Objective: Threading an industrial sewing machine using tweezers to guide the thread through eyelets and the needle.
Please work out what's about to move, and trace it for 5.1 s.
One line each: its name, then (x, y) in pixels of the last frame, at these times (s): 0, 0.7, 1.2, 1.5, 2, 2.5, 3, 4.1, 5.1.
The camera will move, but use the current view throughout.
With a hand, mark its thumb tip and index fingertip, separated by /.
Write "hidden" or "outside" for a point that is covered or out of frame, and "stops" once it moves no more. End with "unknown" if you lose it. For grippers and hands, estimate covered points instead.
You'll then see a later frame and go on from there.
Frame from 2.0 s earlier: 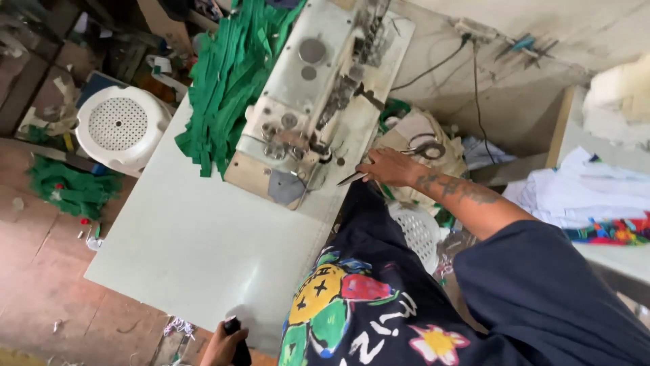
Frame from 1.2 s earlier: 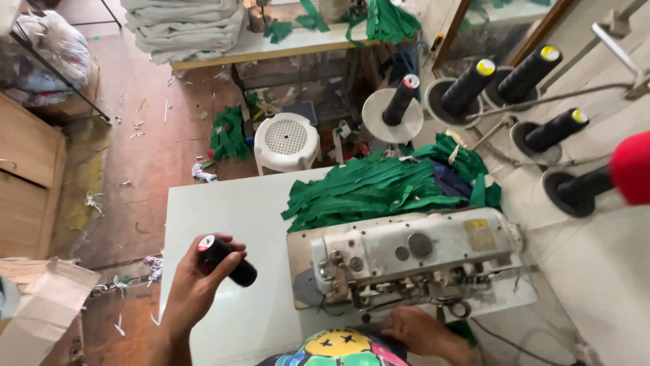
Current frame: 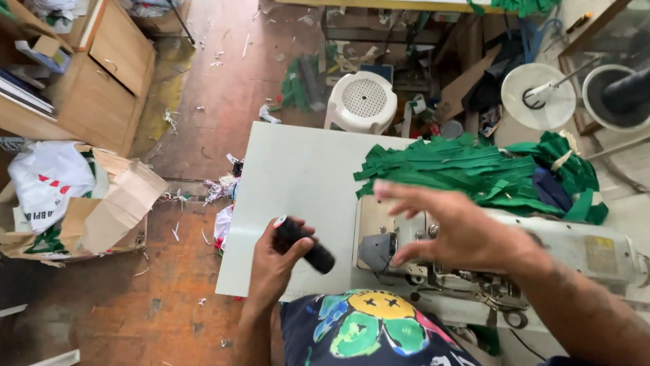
black thread spool with red-white label: (304, 245) (505, 181) (557, 128) (616, 39) (565, 81) stops
thin black thread spool: (374, 68) (273, 64) stops
left hand: (309, 238)/(302, 223) (452, 198)/(446, 171) (429, 183)/(440, 189) (499, 122)/(503, 128) (533, 129)/(535, 133) outside/(646, 22) outside outside outside
right hand: (396, 264)/(373, 183) (509, 201)/(497, 162) (535, 143)/(579, 110) (589, 53)/(631, 33) (549, 144)/(552, 128) (639, 135)/(629, 136) (534, 169)/(525, 169) outside outside

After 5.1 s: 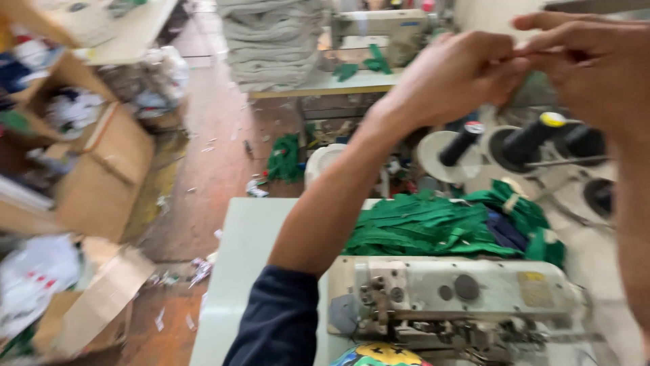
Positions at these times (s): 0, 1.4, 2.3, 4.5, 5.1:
left hand: (521, 59)/(492, 86) (495, 74)/(488, 80) (498, 71)/(489, 71) (411, 71)/(411, 89) (425, 72)/(430, 80)
right hand: (519, 45)/(523, 46) (493, 71)/(501, 67) (501, 62)/(504, 68) outside/(435, 356) outside

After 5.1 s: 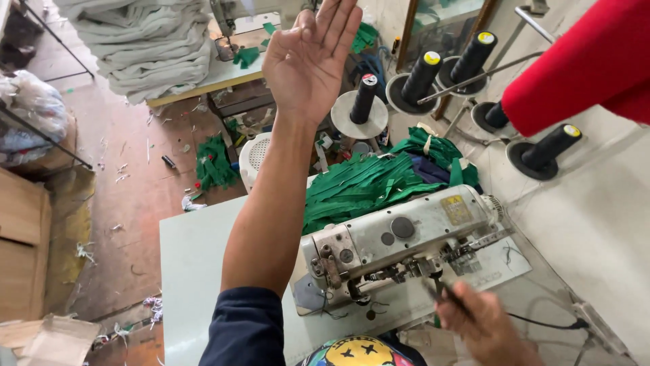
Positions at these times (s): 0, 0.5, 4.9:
black thread snips: (450, 296) (379, 43) hidden
left hand: (301, 32)/(308, 39) (316, 20)/(323, 32) (270, 336)/(264, 330)
right hand: (448, 299)/(436, 315) (377, 64)/(394, 77) outside/(448, 345)

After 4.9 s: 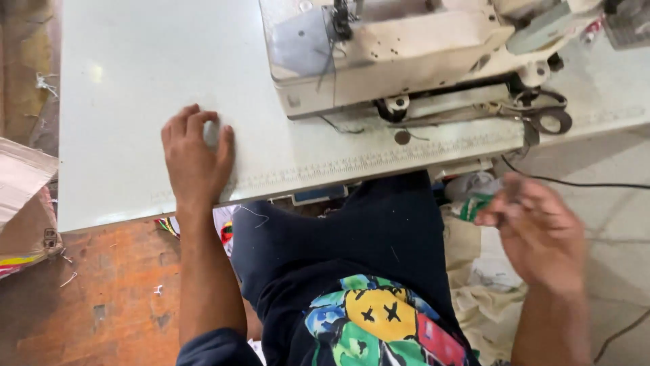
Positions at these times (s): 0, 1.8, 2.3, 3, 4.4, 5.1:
metal tweezers: (511, 198) (410, 22) (394, 32) (377, 135) hidden (406, 91)
black thread strand: (327, 66) hidden (325, 26) (318, 111) (346, 72) (347, 78)
left hand: (225, 126)/(216, 115) (315, 15)/(309, 24) (308, 16)/(304, 21) (315, 78)/(310, 91) outside (333, 83)/(351, 81)
right hand: (521, 217)/(531, 177) (375, 12)/(382, 14) (381, 45)/(378, 33) (353, 154)/(348, 124) (380, 138)/(393, 120) (364, 88)/(357, 75)

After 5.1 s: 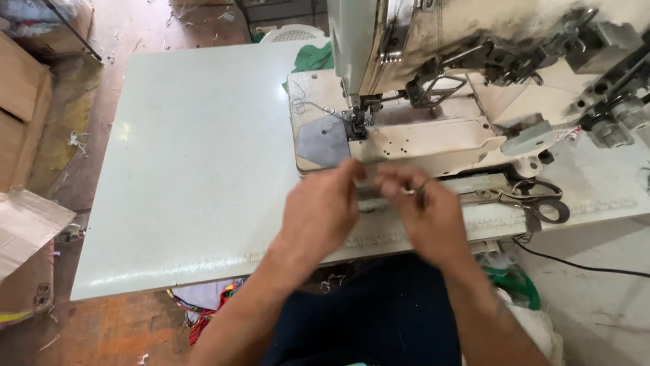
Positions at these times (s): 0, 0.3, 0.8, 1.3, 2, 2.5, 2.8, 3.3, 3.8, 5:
metal tweezers: (418, 193) (408, 168) (341, 334) (363, 154) (386, 230) (384, 249) (382, 261) (394, 270) hidden (369, 341)
black thread strand: (364, 175) (350, 177) (354, 178) (349, 174) (348, 189) (348, 222) (348, 208) (356, 198) (356, 202) (351, 201)
left hand: (353, 181)/(368, 179) (329, 147)/(331, 138) (330, 104)/(319, 99) (327, 103)/(322, 104) (327, 102)/(326, 104) (329, 103)/(319, 107) (327, 106)/(321, 104) (321, 110)/(314, 105) (324, 106)/(315, 104) (315, 102)/(309, 96)
right hand: (381, 188)/(374, 176) (383, 171)/(371, 169) (355, 327)/(348, 322) (369, 162)/(360, 148) (345, 231)/(357, 213) (359, 190)/(344, 189) (362, 250)/(355, 249) (368, 269)/(364, 284) (361, 268)/(354, 276) (340, 336)/(339, 339)

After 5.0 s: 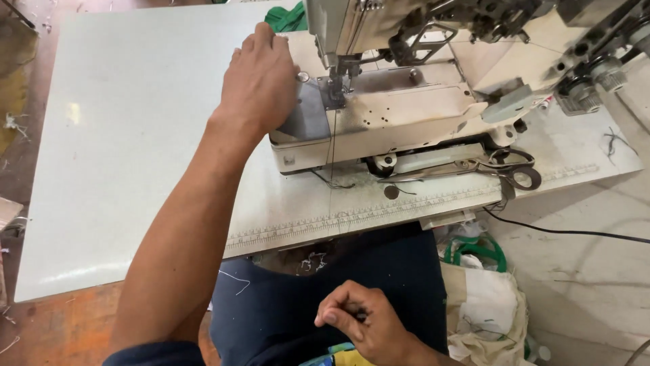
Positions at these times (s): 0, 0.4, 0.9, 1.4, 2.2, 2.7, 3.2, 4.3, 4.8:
metal tweezers: (355, 313) (376, 314) (442, 182) (431, 167) (379, 173) (554, 83) hidden (382, 138) (382, 164)
black thread strand: (332, 173) (334, 143) (309, 89) (333, 136) (339, 143) (335, 141) (335, 141) (300, 85) (274, 71)
left hand: (289, 66)/(281, 59) (334, 93)/(319, 87) (299, 97)/(296, 102) (334, 164)/(331, 173) (333, 94)/(318, 89) (296, 77)/(294, 71) (264, 79)/(264, 61) (288, 61)/(278, 47) (219, 57)/(231, 46)
right hand: (326, 311)/(325, 314) (341, 310)/(339, 309) (405, 176)/(421, 152) (392, 157)/(389, 147) (343, 175)/(345, 179) (471, 37)/(489, 28) unknown

